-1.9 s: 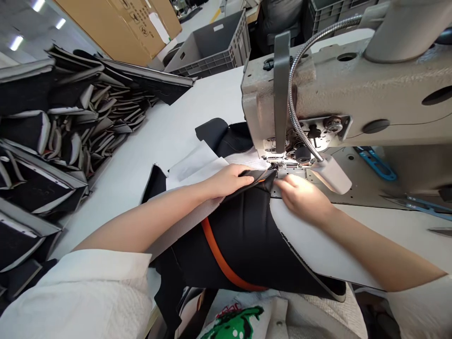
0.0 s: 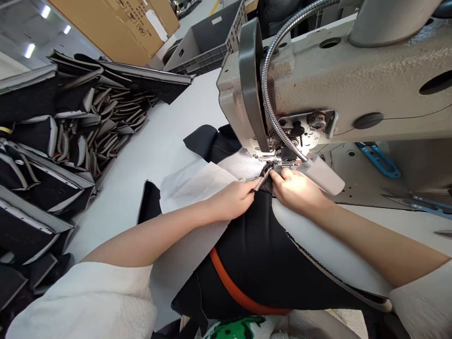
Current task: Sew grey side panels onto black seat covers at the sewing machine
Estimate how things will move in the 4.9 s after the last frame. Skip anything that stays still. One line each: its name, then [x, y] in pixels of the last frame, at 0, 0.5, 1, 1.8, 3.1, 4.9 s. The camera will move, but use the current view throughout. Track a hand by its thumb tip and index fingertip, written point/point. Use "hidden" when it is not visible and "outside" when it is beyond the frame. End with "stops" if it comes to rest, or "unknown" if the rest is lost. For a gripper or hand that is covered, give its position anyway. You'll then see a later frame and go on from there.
black seat cover with orange stripe: [244, 247] [245, 253] [251, 239] [262, 234] [268, 236] [271, 237]
grey side panel with white flap: [201, 202] [201, 201] [205, 194] [212, 189] [213, 192] [217, 186]
left hand: [253, 195]/[268, 182] [255, 201]/[264, 180] [260, 189]/[268, 172] [272, 184]/[270, 174] [258, 195]/[269, 178] [255, 196]/[269, 174]
right hand: [275, 183]/[267, 174] [268, 226]/[252, 223] [280, 208]/[264, 203] [287, 200]/[273, 195] [296, 199]/[272, 196] [306, 212]/[282, 206]

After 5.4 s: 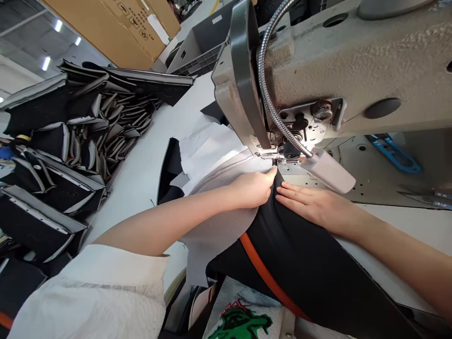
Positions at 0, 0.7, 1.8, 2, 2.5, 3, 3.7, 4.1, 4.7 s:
black seat cover with orange stripe: [272, 237] [229, 232] [248, 240] [251, 237] [241, 243] [244, 276] [191, 222] stops
grey side panel with white flap: [222, 184] [214, 171] [218, 182] [223, 180] [217, 178] [226, 202] [234, 221] [244, 226] [219, 208]
left hand: [265, 188]/[274, 171] [244, 183]/[266, 166] [258, 191]/[273, 171] [262, 187]/[273, 169] [239, 200]/[255, 183] [198, 300]/[199, 313] [218, 246]/[228, 239] [243, 261]/[256, 239] [184, 223]/[177, 236]
right hand: [301, 206]/[277, 200] [248, 232]/[245, 222] [289, 219]/[272, 212] [291, 213]/[272, 204] [280, 233]/[257, 224] [276, 231]/[260, 245] [241, 187]/[244, 197] [251, 187]/[256, 194] [218, 199]/[212, 193]

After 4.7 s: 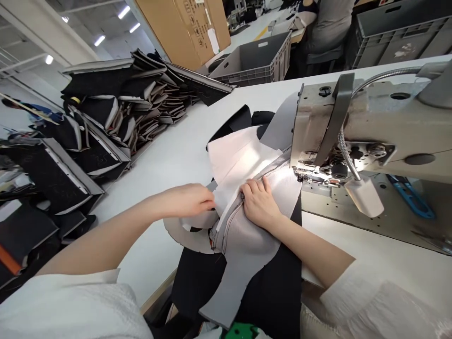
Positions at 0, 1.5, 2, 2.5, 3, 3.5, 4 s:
black seat cover with orange stripe: [244, 226] [255, 219] [253, 222] [250, 228] [255, 221] [254, 220] [254, 225]
left hand: [220, 207]/[210, 216] [282, 190]/[295, 192] [287, 200]/[300, 193] unknown

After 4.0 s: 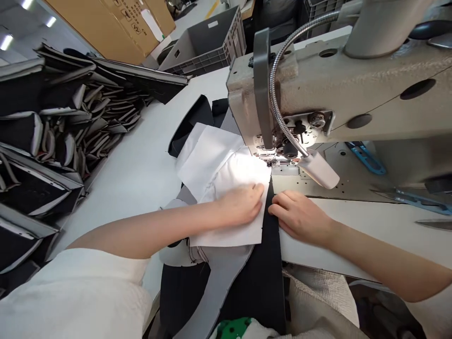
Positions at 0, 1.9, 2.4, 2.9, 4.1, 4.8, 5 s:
grey side panel with white flap: [226, 200] hidden hidden hidden [230, 184] [235, 181] [233, 180]
narrow white strip: hidden hidden outside outside [271, 245] [264, 241] [264, 242]
right hand: [281, 213]/[275, 215] outside outside outside [263, 227]/[265, 190] [258, 216]/[262, 187] [258, 214]/[260, 189]

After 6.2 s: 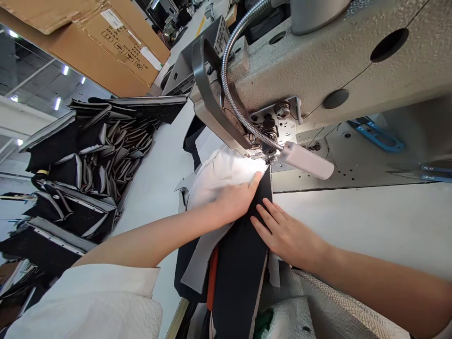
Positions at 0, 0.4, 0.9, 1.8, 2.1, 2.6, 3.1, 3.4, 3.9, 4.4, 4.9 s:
black seat cover with orange stripe: [233, 231] [236, 222] [240, 216] [235, 207] [237, 209] [236, 207] [233, 208] [230, 206] [230, 199] [230, 197] [225, 200]
grey side panel with white flap: [219, 188] [226, 190] [229, 185] [230, 184] [230, 183] [230, 175] [231, 176] [230, 176] [231, 172] [231, 170] [241, 179]
left hand: [244, 197]/[258, 173] [255, 185]/[272, 177] [254, 193]/[266, 173] [246, 198]/[262, 175] [256, 199]/[261, 176] [252, 190]/[264, 175] [257, 190]/[268, 180] [259, 187]/[268, 180] [261, 180]/[269, 178] [252, 185]/[263, 183] [258, 204]/[266, 188]
right hand: [265, 235]/[252, 218] [268, 227]/[256, 211] [278, 233]/[262, 219] [268, 228]/[253, 217] [271, 237]/[257, 211] [273, 223]/[260, 212] [277, 224]/[259, 209] [274, 219]/[258, 205] [272, 210]/[257, 196] [276, 209]/[259, 195] [275, 218]/[262, 205]

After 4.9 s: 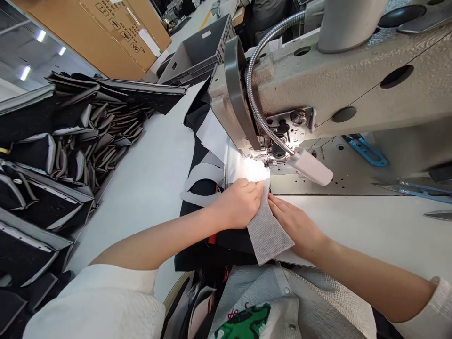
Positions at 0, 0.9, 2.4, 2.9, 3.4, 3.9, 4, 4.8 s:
black seat cover with orange stripe: [222, 198] [228, 192] [231, 193] [228, 187] [224, 175] [224, 174] [222, 174] [218, 166]
grey side panel with white flap: [240, 179] [236, 167] [234, 164] [235, 166] [230, 158] [234, 160] [232, 159] [230, 152]
left hand: [256, 205]/[264, 189] [253, 202]/[274, 189] [256, 183]/[264, 177] [261, 192]/[268, 186] [265, 176]/[266, 179] [260, 187]/[270, 182] [254, 188]/[268, 183] [261, 181]/[267, 180]
right hand: [271, 218]/[259, 206] [272, 209]/[260, 197] [265, 220]/[262, 199] [265, 226]/[254, 215] [262, 216]/[248, 207] [257, 223]/[245, 213] [262, 222]/[250, 210] [264, 214]/[253, 202]

